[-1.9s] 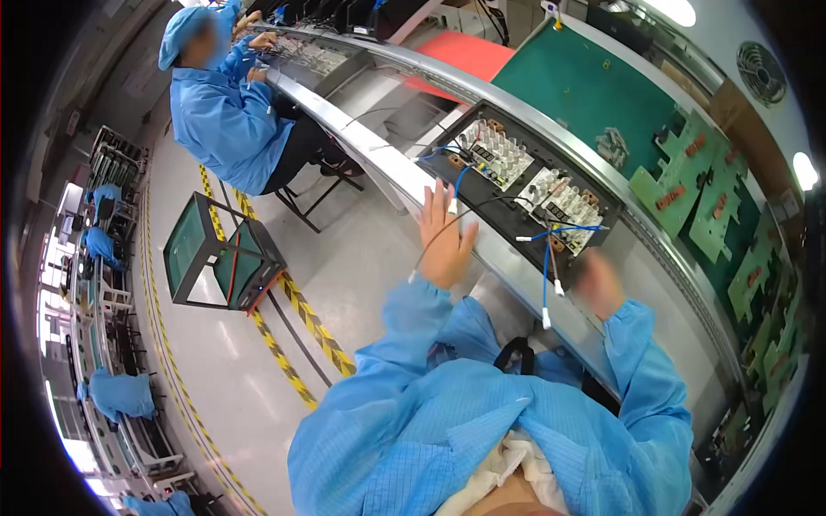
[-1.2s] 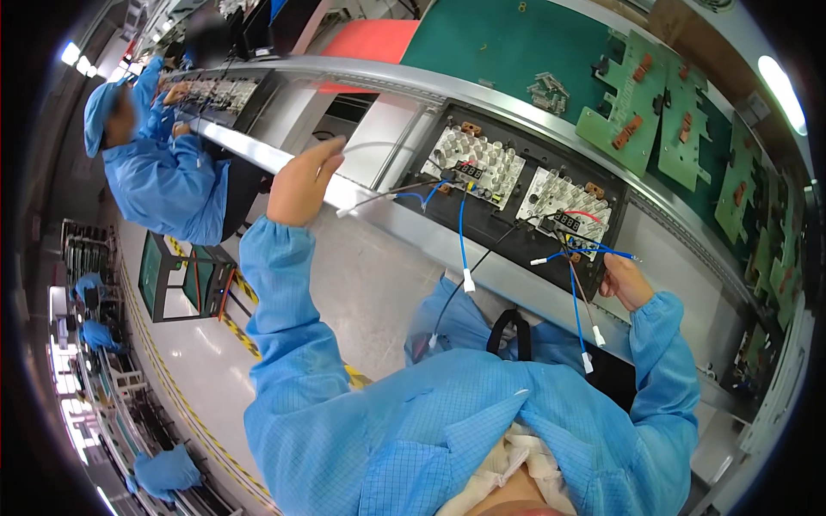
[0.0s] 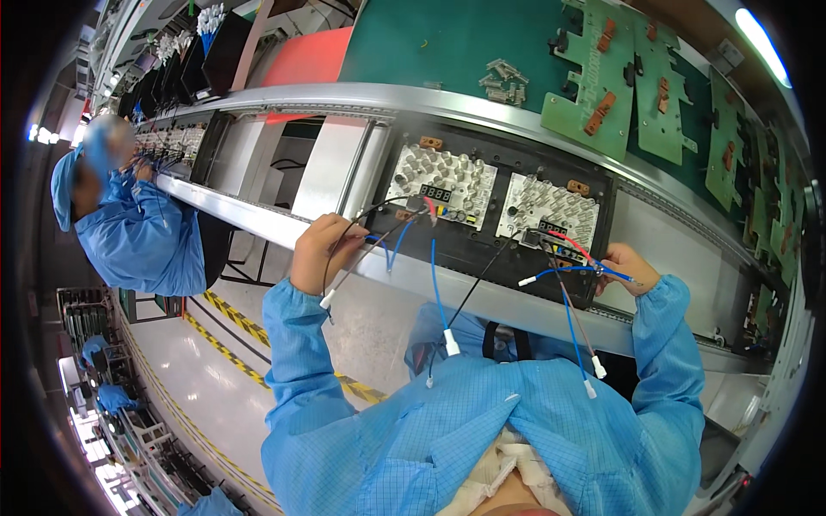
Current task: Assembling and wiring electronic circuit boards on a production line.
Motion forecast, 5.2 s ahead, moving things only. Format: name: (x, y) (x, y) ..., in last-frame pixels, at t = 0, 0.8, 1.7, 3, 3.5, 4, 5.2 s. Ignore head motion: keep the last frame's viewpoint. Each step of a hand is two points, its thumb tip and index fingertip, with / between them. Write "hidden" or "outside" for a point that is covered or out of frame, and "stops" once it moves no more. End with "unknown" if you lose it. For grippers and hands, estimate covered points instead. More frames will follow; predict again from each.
green cover plate with orange clamps: (596, 80) (596, 80) (596, 80) (579, 77) (581, 57) (584, 51) (558, 84)
left hand: (355, 244)/(360, 231) (356, 227)/(356, 222) (308, 214)/(300, 215) (323, 209)/(324, 212) (323, 206)/(325, 209) (328, 191)/(332, 197) outside
right hand: (594, 263)/(586, 264) (569, 255)/(560, 256) (572, 240)/(561, 244) (597, 133)/(594, 133) (595, 109)/(592, 112) (656, 89)/(642, 93) (749, 74)/(690, 30)

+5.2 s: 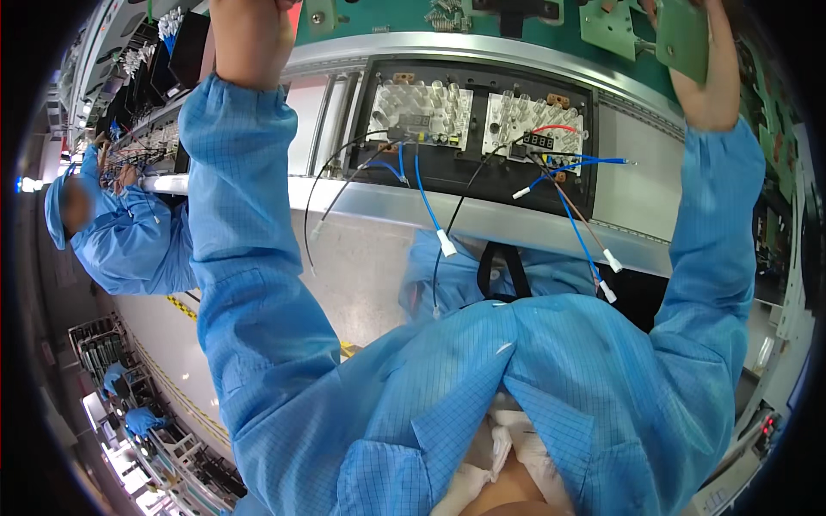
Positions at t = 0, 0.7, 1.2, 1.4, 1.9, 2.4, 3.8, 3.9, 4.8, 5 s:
green cover plate with orange clamps: (516, 10) (755, 128) (776, 158) (777, 158) (698, 61) (494, 38) (505, 100) (509, 101) (513, 103) (512, 107)
bunch of colored wires with connectors: (391, 165) (415, 174) (405, 170) (402, 168) (421, 161) stops
left hand: outside (417, 138)/(435, 119) (376, 144)/(393, 134) (376, 152)/(389, 141) (357, 135)/(384, 122) (358, 2)/(385, 8) (399, 57)/(413, 65) (402, 56)/(416, 64) (405, 60)/(418, 71) (404, 60)/(417, 72)

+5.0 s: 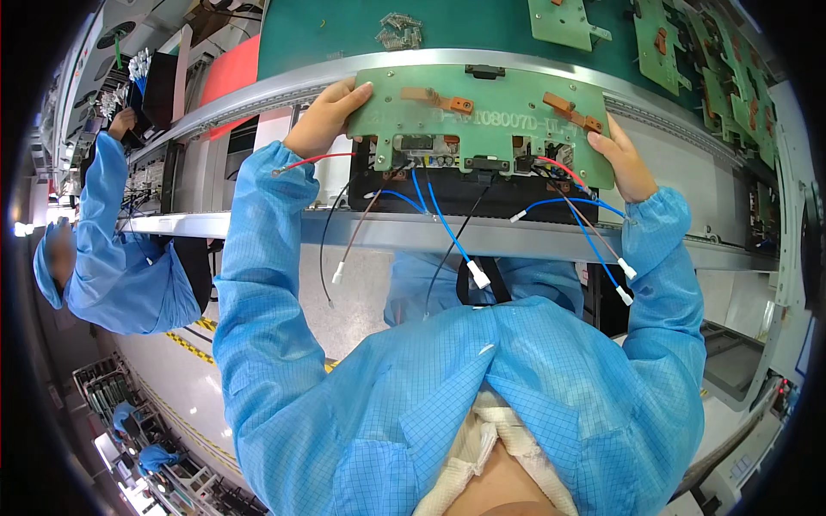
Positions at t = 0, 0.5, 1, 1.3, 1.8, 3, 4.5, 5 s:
green cover plate with orange clamps: (484, 119) (480, 109) (474, 117) (475, 118) (473, 117) (469, 116) stops
left hand: (370, 83)/(384, 93) (377, 82)/(391, 86) (369, 90)/(384, 91) (372, 94)/(385, 96) (380, 91)/(394, 90) (382, 93)/(376, 71) (374, 99)/(368, 75) (370, 103)/(373, 64)
right hand: (590, 134)/(582, 106) (586, 125)/(576, 103) (590, 133)/(589, 109) (595, 134)/(602, 99) (576, 130)/(564, 86) (585, 124)/(570, 97) stops

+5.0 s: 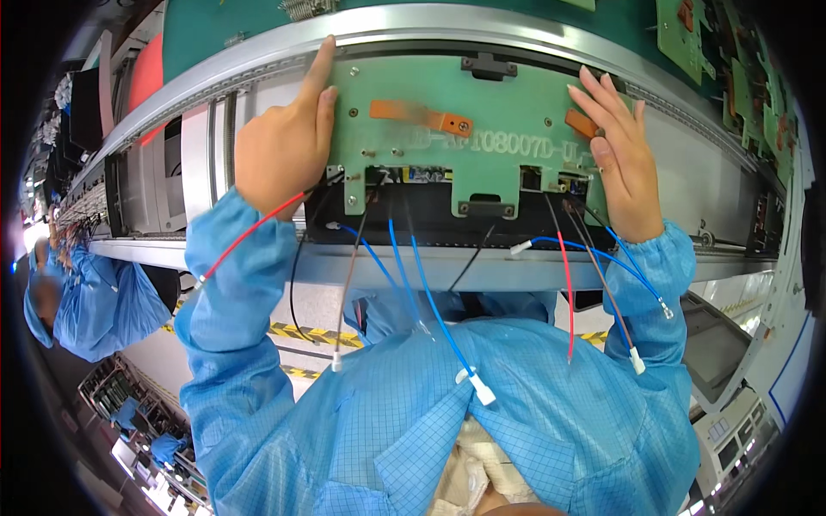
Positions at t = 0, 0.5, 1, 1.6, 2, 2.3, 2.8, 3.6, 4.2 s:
green cover plate with orange clamps: (478, 132) (478, 134) (467, 118) (506, 154) (502, 125) (602, 198) stops
bunch of colored wires with connectors: (587, 252) (587, 252) (587, 252) (587, 252) (587, 252) (587, 252) (571, 221) (601, 211) (602, 176)
left hand: (330, 91)/(330, 40) (341, 67)/(339, 27) (347, 65)/(355, 18) (370, 37)/outside (375, 34)/outside (282, 45)/(285, 6) (462, 136)/(478, 119) (515, 148)/(523, 131) (535, 123)/(542, 110)
right hand: (595, 133)/(576, 91) (569, 100)/(552, 68) (590, 110)/(576, 69) (618, 78)/(597, 42) (612, 77)/(585, 45) (626, 118)/(630, 81) (537, 129)/(548, 126) (528, 131)/(537, 128) (537, 117)/(544, 114)

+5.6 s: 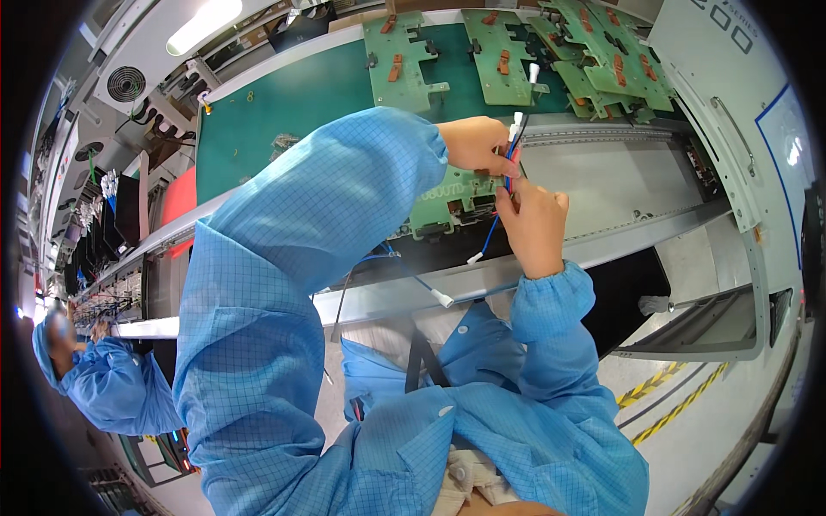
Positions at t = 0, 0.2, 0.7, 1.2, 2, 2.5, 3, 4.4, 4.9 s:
bunch of colored wires with connectors: (510, 170) (502, 168) (498, 172) (502, 167) (513, 165) (506, 178) (506, 184) (542, 177) (542, 177)
left hand: (514, 176)/(496, 170) (510, 173)/(500, 166) (502, 166)/(465, 150) (508, 161)/(480, 150) (506, 158)/(509, 151) (491, 115)/(488, 109) (466, 131)/(458, 132) (305, 138)/(323, 120) (380, 284)/(359, 203)
right hand: (501, 191)/(509, 196) (504, 188)/(511, 190) (507, 186)/(507, 195) (512, 184)/(512, 196) (513, 174)/(522, 182) (553, 197)/(543, 206) (508, 226)/(500, 234) (539, 213)/(530, 217) (565, 227)/(564, 210)

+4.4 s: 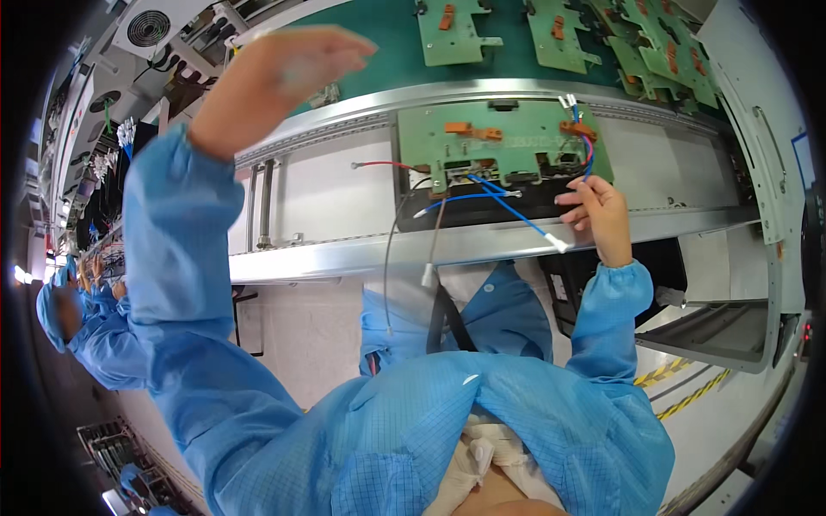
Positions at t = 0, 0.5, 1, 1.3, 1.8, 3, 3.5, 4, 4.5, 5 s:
bunch of colored wires with connectors: (458, 193) (458, 193) (447, 191) (445, 181) (449, 168) (489, 159) (514, 155) (515, 144) (524, 146) (525, 147)
left hand: (351, 71)/(371, 56) (413, 237)/(400, 148) (416, 192)/(421, 177) (436, 169)/(437, 158) (439, 170)/(445, 165) (472, 167)/(484, 148) (518, 176)/(505, 158) (528, 155)/(530, 152) (546, 151)/(517, 146) (540, 142)/(513, 131)
right hand: (578, 182)/(568, 185) (603, 200)/(602, 183) (461, 203)/(476, 163) (465, 186)/(471, 171) (474, 173)/(471, 169) (473, 171)/(475, 167) (486, 178)/(484, 178) (492, 168)/(489, 169) (499, 167)/(492, 172) (510, 168)/(505, 176)

